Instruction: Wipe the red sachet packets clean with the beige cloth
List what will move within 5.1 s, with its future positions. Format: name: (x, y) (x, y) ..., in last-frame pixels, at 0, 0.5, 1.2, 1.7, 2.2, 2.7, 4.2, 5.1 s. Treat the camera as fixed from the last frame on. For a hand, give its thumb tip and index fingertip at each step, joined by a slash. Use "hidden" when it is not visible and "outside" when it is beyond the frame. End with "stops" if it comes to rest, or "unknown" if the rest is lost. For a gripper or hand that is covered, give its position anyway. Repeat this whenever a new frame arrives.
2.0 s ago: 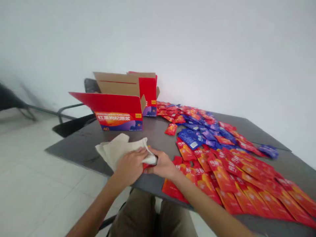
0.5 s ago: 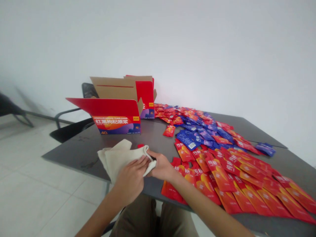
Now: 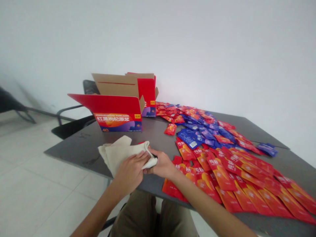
beige cloth: (123, 154) (119, 148) (123, 155) (118, 148) (118, 149) (123, 156) (122, 154) (123, 157)
red sachet packet: (142, 143) (148, 163) (142, 144) (147, 163) (147, 165) (142, 145) hidden (142, 145)
left hand: (139, 166)/(150, 157) (138, 160)/(148, 151) (139, 166)/(151, 157) (137, 161)/(146, 151) (139, 163)/(147, 152) (140, 168)/(151, 157) (139, 166)/(150, 156) (140, 170)/(152, 159)

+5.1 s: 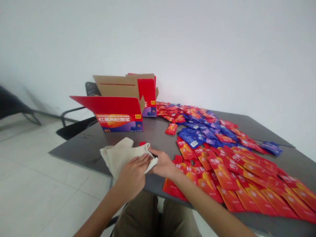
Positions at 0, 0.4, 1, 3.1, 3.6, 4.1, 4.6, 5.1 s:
beige cloth: (124, 156) (124, 156) (117, 146) (99, 148) (99, 148) (120, 158) (122, 161) (120, 158)
red sachet packet: (143, 144) (142, 144) (147, 162) (145, 143) (146, 160) (143, 175) (138, 147) (147, 174)
left hand: (141, 169)/(152, 158) (140, 167)/(152, 157) (137, 159)/(145, 149) (117, 158)/(127, 147) (117, 158)/(128, 148) (137, 174)/(149, 161) (142, 173)/(152, 161) (140, 168)/(149, 157)
right hand: (145, 172)/(142, 154) (144, 172)/(142, 154) (144, 170)/(143, 153) (148, 151)/(147, 145) (153, 157)/(148, 147) (145, 178)/(140, 165) stops

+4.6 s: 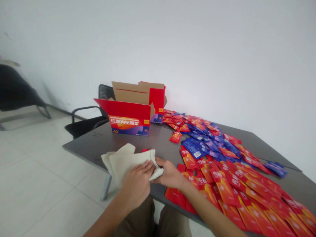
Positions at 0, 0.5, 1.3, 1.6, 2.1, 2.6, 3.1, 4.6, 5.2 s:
beige cloth: (128, 163) (127, 159) (126, 161) (125, 157) (128, 164) (127, 163) (124, 156) (126, 161) (123, 156)
red sachet packet: (146, 151) (151, 179) (149, 179) (150, 176) (146, 152) (146, 150) (150, 175) (150, 180) (150, 175)
left hand: (146, 178)/(156, 167) (144, 172)/(154, 162) (142, 175)/(152, 163) (143, 171)/(151, 160) (144, 177)/(155, 165) (144, 176)/(155, 165) (144, 169)/(152, 159) (143, 175)/(153, 163) (143, 170)/(151, 160)

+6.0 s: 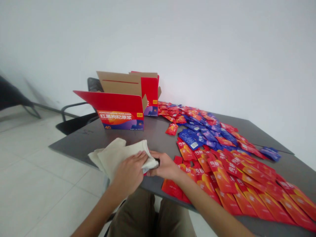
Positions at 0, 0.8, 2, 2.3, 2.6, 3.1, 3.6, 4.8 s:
beige cloth: (118, 155) (119, 158) (120, 160) (119, 158) (115, 150) (118, 158) (120, 162) (123, 163)
red sachet packet: (146, 172) hidden (139, 146) (146, 175) (147, 167) (146, 175) (140, 147) (141, 147)
left hand: (139, 167)/(149, 157) (140, 169)/(149, 157) (139, 172)/(150, 158) (139, 170)/(148, 157) (137, 162)/(144, 152) (139, 169)/(148, 156) (139, 173)/(151, 160) (140, 171)/(151, 159)

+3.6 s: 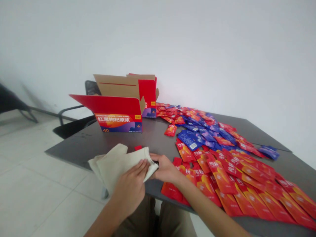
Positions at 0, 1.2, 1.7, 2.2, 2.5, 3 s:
beige cloth: (118, 165) (121, 165) (117, 158) (95, 147) stops
red sachet packet: (139, 148) (139, 149) (145, 174) (140, 159) (141, 153) (151, 145)
left hand: (139, 175)/(150, 161) (139, 173)/(150, 160) (138, 169)/(147, 157) (115, 155)/(124, 146) stops
right hand: (147, 177)/(139, 164) (147, 178)/(140, 164) (147, 178)/(139, 163) (136, 172)/(142, 152) (137, 169)/(140, 154) (159, 153)/(157, 152)

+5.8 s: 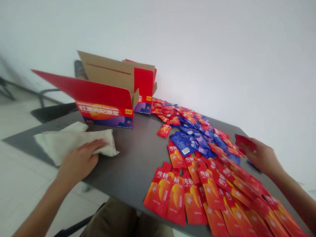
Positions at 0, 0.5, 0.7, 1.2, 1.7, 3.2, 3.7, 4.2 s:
beige cloth: (74, 142) (71, 142) (70, 143) (89, 144) (102, 143) (101, 141) (101, 148) (101, 152)
red sachet packet: (245, 143) (130, 155) (126, 155) (123, 161) (121, 169) (122, 166) (119, 173) (126, 145)
left hand: (95, 151)/(105, 141) (95, 154)/(107, 143) (95, 154)/(108, 143) (104, 152)/(120, 141) (118, 157)/(132, 151) (115, 158)/(130, 149) (111, 167)/(129, 155) (110, 171)/(130, 158)
right hand: (240, 145)/(235, 138) (137, 160)/(129, 157) (142, 162)/(132, 160) (121, 165)/(125, 152) (120, 173)/(120, 152) (122, 176)/(121, 150) (121, 177)/(118, 155) (122, 177)/(118, 157)

